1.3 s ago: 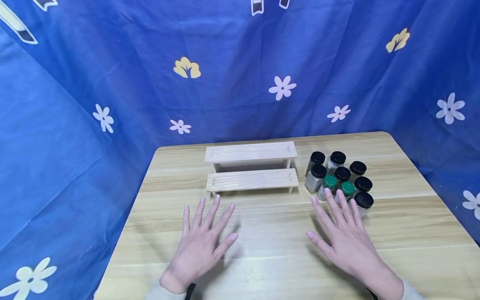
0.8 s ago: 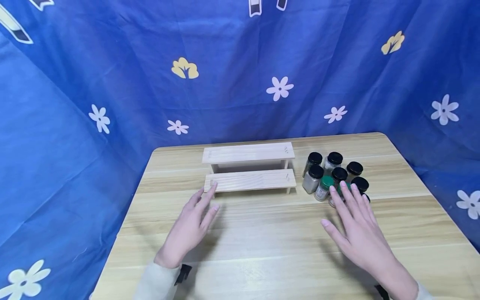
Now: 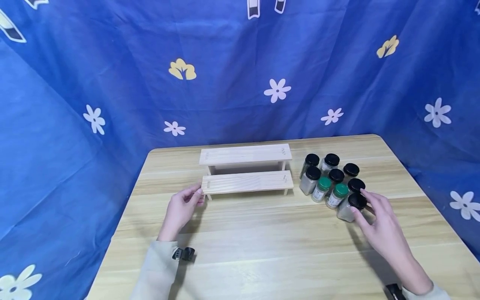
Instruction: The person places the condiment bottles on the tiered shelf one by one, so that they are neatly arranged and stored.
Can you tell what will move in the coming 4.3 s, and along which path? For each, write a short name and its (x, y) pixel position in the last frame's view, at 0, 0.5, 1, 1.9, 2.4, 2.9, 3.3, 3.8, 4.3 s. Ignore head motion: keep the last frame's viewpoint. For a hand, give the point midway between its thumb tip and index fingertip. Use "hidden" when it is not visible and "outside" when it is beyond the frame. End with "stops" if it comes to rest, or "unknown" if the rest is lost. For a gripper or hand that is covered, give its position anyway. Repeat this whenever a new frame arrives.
black-lidded jar of whitish powder: (351, 208) (351, 208) (351, 210) (319, 202) (266, 171) (229, 149) (213, 147) stops
right hand: (345, 200) (344, 206) (344, 209) (310, 201) (255, 169) (217, 147) (199, 143) (197, 142) (203, 143)

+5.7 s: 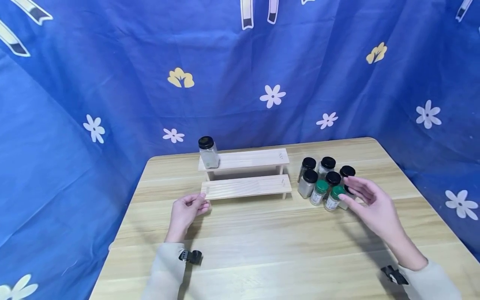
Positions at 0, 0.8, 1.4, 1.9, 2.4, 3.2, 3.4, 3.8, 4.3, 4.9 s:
black-lidded jar of pale grey powder: hidden (349, 193) (352, 194) (368, 175) (331, 153) (250, 145) (239, 147) (231, 150) stops
right hand: (332, 190) (342, 194) (343, 195) (358, 178) (322, 153) (237, 144) (226, 145) (217, 148) (215, 148) (245, 146)

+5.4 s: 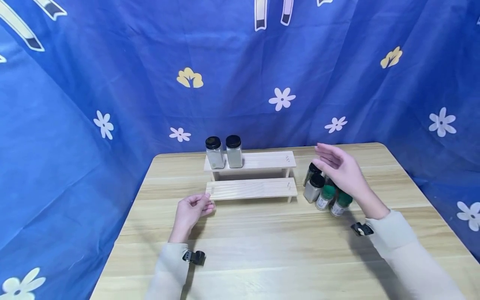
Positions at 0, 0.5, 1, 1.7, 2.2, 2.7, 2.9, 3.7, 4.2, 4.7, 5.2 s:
black-lidded jar of tan spice: (353, 184) (353, 184) (353, 183) (355, 183) (366, 171) (361, 152) (348, 146) (282, 142) (257, 149) (254, 150) (254, 150)
right hand: (304, 154) (342, 163) (345, 179) (344, 185) (356, 170) (350, 150) (337, 144) (270, 140) (244, 147) (240, 149) (249, 150)

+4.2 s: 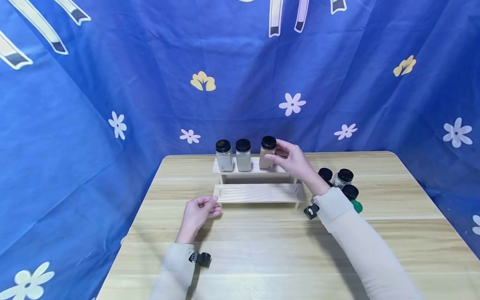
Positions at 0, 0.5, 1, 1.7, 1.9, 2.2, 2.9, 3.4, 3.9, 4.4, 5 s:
green-capped labeled spice bottle: (356, 207) (356, 207) (356, 207) (356, 207) (356, 207) (356, 207) (354, 212) (352, 213) (356, 210) (361, 186) (302, 162)
right hand: (254, 150) (250, 152) (258, 153) (303, 160) (321, 167) (345, 180) (343, 207) (340, 212) (344, 208) (350, 185) (291, 160)

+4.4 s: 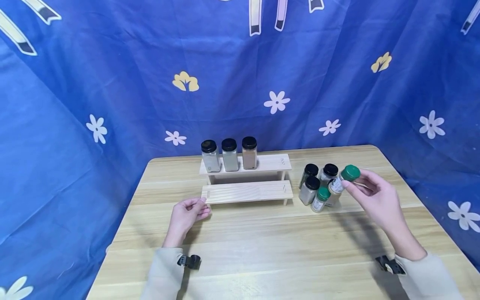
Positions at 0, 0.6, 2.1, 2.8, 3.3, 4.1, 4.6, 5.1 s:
green-capped labeled spice bottle: (343, 180) (287, 159) (265, 153) stops
black-lidded jar of brown spice: (332, 196) (332, 196) (332, 196) (332, 196) (334, 191) (336, 191) (345, 175) (318, 158)
right hand: (335, 179) (277, 157) (268, 152) (324, 173) (325, 188) (327, 192) (338, 174) (312, 157)

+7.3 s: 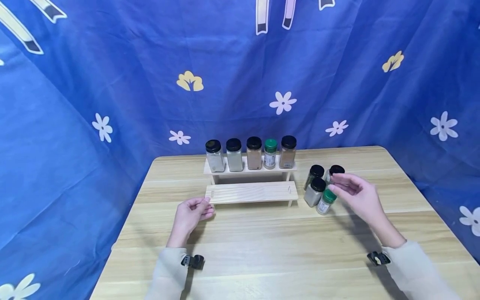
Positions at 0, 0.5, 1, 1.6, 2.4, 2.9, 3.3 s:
green-capped labeled spice bottle: (326, 201) (326, 201) (326, 204) (311, 195) (238, 185) (221, 187) (221, 187)
right hand: (321, 182) (318, 199) (315, 204) (300, 194) (225, 184) (205, 185) (207, 186)

